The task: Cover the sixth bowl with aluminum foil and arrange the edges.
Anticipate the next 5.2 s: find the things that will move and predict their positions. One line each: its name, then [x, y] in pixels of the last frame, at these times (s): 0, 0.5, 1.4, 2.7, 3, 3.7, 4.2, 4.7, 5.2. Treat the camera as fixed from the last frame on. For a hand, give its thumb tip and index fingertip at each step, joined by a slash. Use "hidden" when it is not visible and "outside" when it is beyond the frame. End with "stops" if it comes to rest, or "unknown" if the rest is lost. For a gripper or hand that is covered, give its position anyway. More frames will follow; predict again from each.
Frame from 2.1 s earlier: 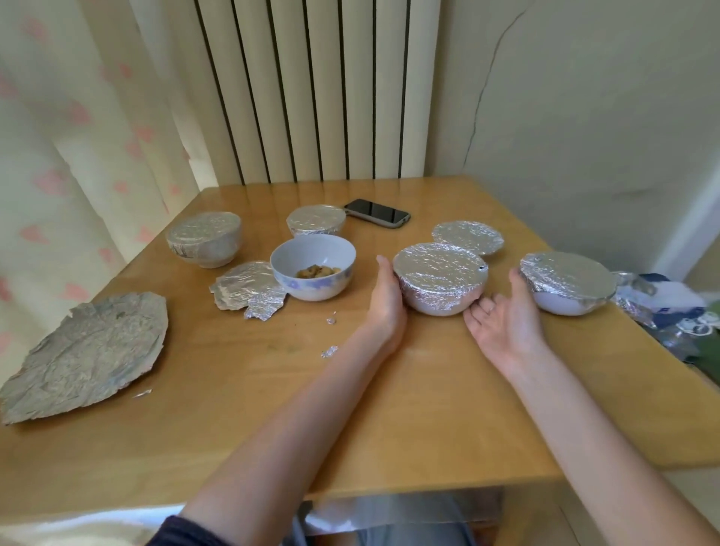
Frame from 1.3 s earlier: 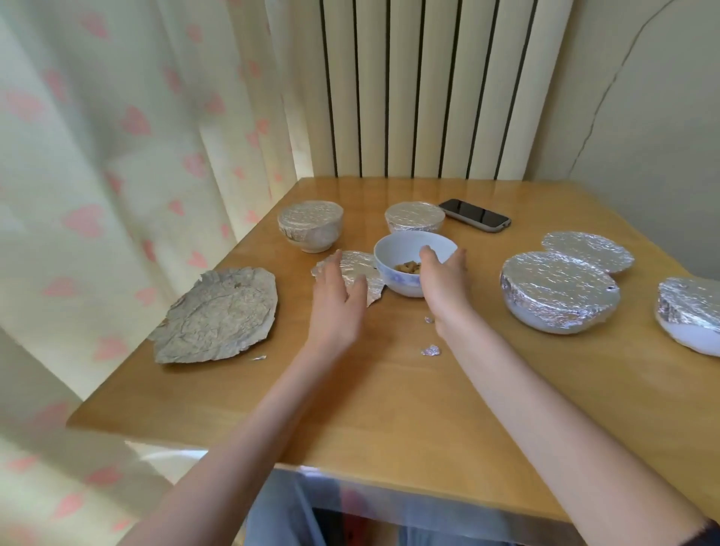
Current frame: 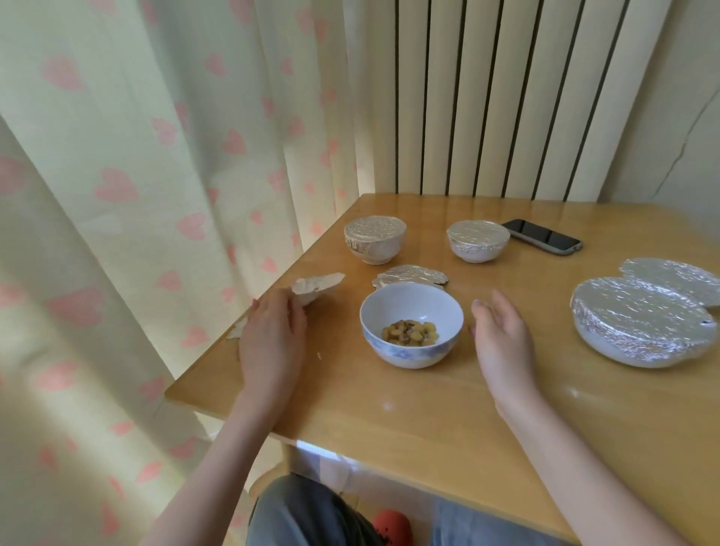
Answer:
white bowl with blue pattern holding food: [412, 328] [412, 328] [412, 328] [412, 328] [411, 346] [410, 347] [408, 346] [405, 356] [404, 357]
large aluminum foil sheet: [302, 292] [401, 272] [420, 317] [418, 318] [413, 319] [412, 318] [410, 319] [407, 323] [402, 325]
small aluminum foil piece: [409, 276] [409, 276] [409, 276] [409, 276] [409, 276] [409, 276] [409, 276] [391, 283] [371, 290]
left hand: [287, 298]/[291, 311] [330, 250]/[341, 260] [408, 302]/[381, 253] [431, 326]/[394, 258] [396, 268]/[406, 286] [386, 262]/[395, 294] [386, 264]/[400, 295] [348, 285]/[367, 316] [376, 266]/[401, 286]
right hand: [476, 302]/[491, 283] [437, 270]/[435, 253] [490, 242]/[477, 231] [438, 272]/[429, 287] [438, 277]/[444, 306] [445, 270]/[450, 306] [458, 290]/[440, 301] [424, 278]/[426, 286] [443, 291]/[436, 318]

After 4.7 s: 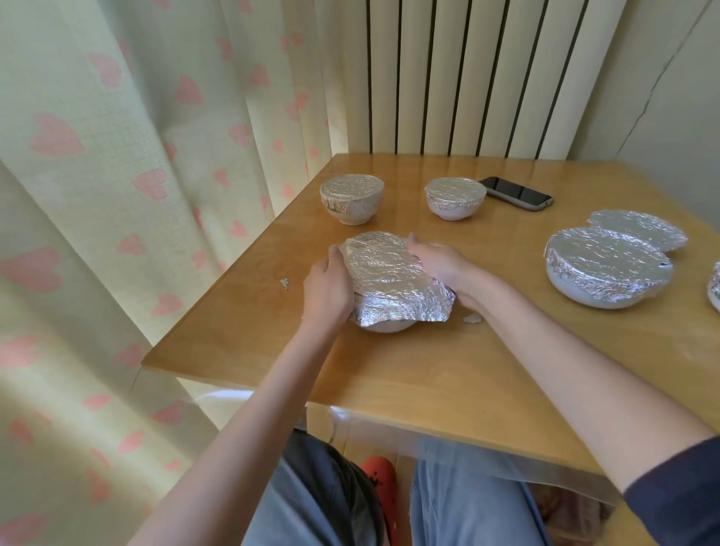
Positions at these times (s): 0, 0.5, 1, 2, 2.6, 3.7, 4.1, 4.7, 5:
white bowl with blue pattern holding food: [389, 311] [388, 312] [386, 319] [393, 324] [391, 327] [390, 335] [388, 335] [378, 337] [373, 335]
large aluminum foil sheet: [390, 278] [386, 280] [388, 291] [396, 298] [392, 301] [393, 310] [385, 312] [381, 315] [374, 313]
small aluminum foil piece: [375, 238] [354, 246] [333, 255] [316, 272] [311, 274] [333, 249] stops
left hand: [330, 242]/[350, 273] [357, 222]/[382, 242] [336, 249]/[363, 254] [348, 240]/[376, 254] [329, 301]/[326, 276] [376, 249]/[393, 262] [365, 230]/[378, 227] [347, 243]/[365, 278] [328, 233]/[356, 246]
right hand: [406, 233]/[407, 242] [425, 245]/[418, 272] [397, 234]/[391, 253] [425, 267]/[411, 268] [417, 251]/[407, 245] [423, 260]/[405, 282] [454, 244]/[445, 253] [422, 249]/[387, 272] [463, 247]/[437, 254]

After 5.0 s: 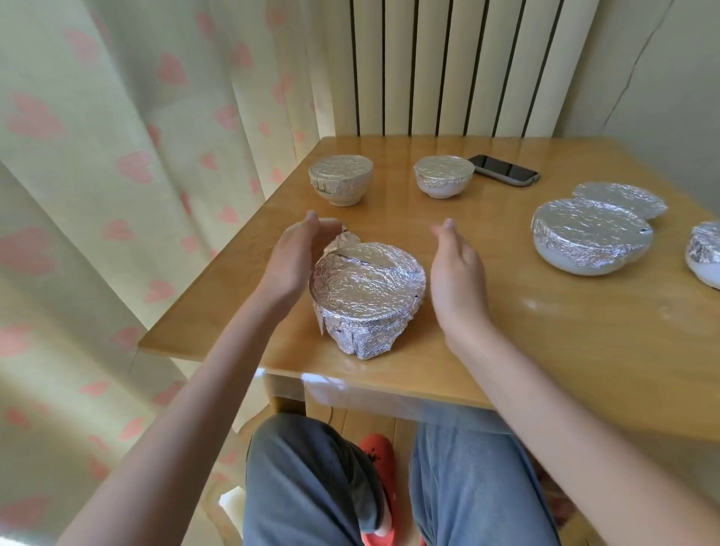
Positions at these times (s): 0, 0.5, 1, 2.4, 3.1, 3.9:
white bowl with blue pattern holding food: [368, 310] [383, 301] [376, 300] [371, 288] stops
large aluminum foil sheet: [368, 288] [379, 280] [376, 280] [389, 276] [390, 279] [395, 277]
left hand: [320, 210]/[347, 223] [315, 246]/[338, 232] [286, 204]/[321, 212] [397, 326]/[441, 267] [392, 327]/[438, 266] [403, 320]/[440, 269]
right hand: [452, 218]/[427, 228] [416, 215]/[376, 230] [476, 236]/[447, 229] [397, 313]/[422, 286] [417, 299]/[431, 285] [421, 274]/[435, 261]

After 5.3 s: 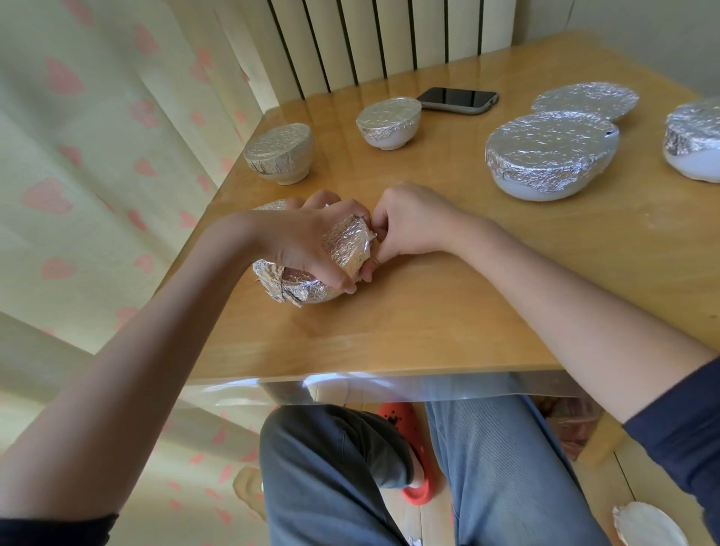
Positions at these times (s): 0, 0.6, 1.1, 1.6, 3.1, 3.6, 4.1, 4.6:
white bowl with blue pattern holding food: [315, 268] [314, 267] [314, 267] [309, 268] [305, 269] [303, 267] [291, 273] [288, 279]
large aluminum foil sheet: [341, 245] [340, 244] [338, 248] [334, 244] [318, 243] [324, 246] [301, 265] [310, 264]
left hand: [353, 291]/[375, 221] [352, 291]/[375, 222] [349, 294]/[375, 229] [350, 292]/[374, 226] [353, 290]/[365, 188] [329, 308]/[370, 230] [354, 284]/[336, 216] [293, 329]/[354, 219]
right hand: [356, 281]/[398, 244] [358, 269]/[380, 246] [399, 239]/[395, 232] [322, 305]/[361, 229] [369, 276]/[377, 229] [351, 268]/[380, 245] [352, 240]/[360, 235] [300, 309]/[345, 246]

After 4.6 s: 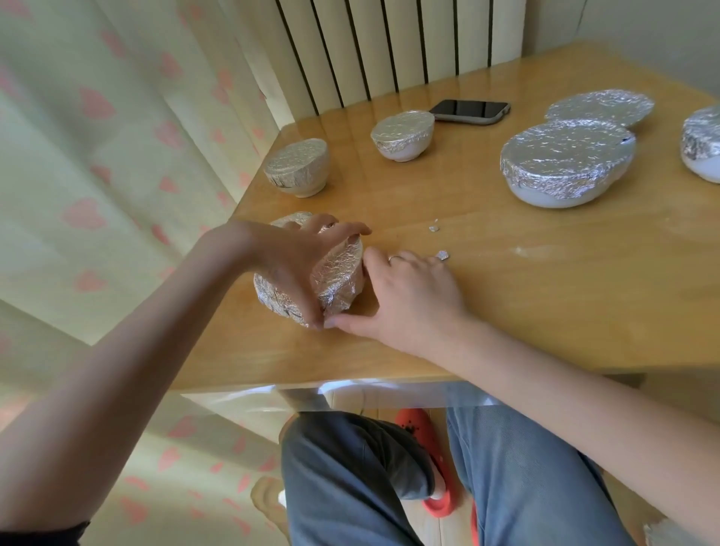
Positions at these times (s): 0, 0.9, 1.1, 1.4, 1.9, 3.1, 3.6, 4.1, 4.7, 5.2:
white bowl with blue pattern holding food: [311, 288] [304, 286] [302, 286] [304, 287] [303, 286] [295, 291] [295, 293] [288, 300] stops
large aluminum foil sheet: [332, 274] [322, 269] [323, 272] [325, 273] [325, 272] [317, 274] [316, 276] [303, 281] [308, 286] [311, 280]
left hand: [316, 337]/[373, 229] [323, 337]/[352, 204] [316, 337]/[372, 229] [317, 332]/[369, 245] [316, 329]/[367, 247] [312, 344]/[351, 235] [320, 337]/[346, 237] [290, 356]/[354, 229] [298, 355]/[358, 258] [313, 333]/[346, 247]
right hand: [323, 317]/[365, 256] [333, 305]/[379, 291] [328, 295]/[366, 285] [333, 293]/[381, 281] [332, 301]/[381, 287] [326, 315]/[381, 294] [324, 322]/[377, 296] [312, 323]/[356, 297] [306, 312]/[356, 300] [314, 302]/[358, 292]

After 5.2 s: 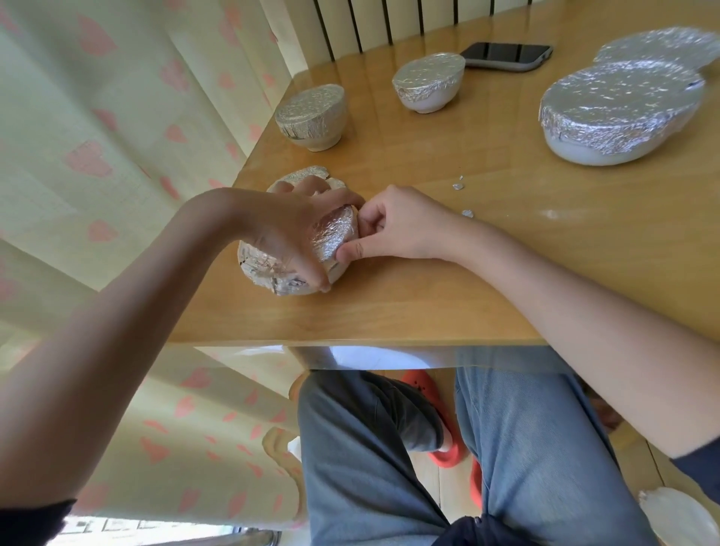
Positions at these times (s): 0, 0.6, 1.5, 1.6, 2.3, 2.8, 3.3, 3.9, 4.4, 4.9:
large aluminum foil sheet: [326, 235] [329, 244] [324, 239] [323, 241] [293, 257] [315, 241] [317, 240] stops
left hand: [327, 291]/[363, 203] [326, 310]/[374, 202] [328, 309]/[373, 201] [328, 299]/[368, 204] [347, 280]/[370, 186] [334, 283]/[369, 192] stops
right hand: [329, 259]/[375, 251] [338, 262]/[376, 243] [328, 268]/[372, 250] [329, 268]/[369, 250] [332, 228]/[367, 245] [335, 249]/[349, 258] [339, 263]/[347, 271] [341, 257]/[364, 261] [342, 248]/[392, 243] [343, 259]/[376, 231]

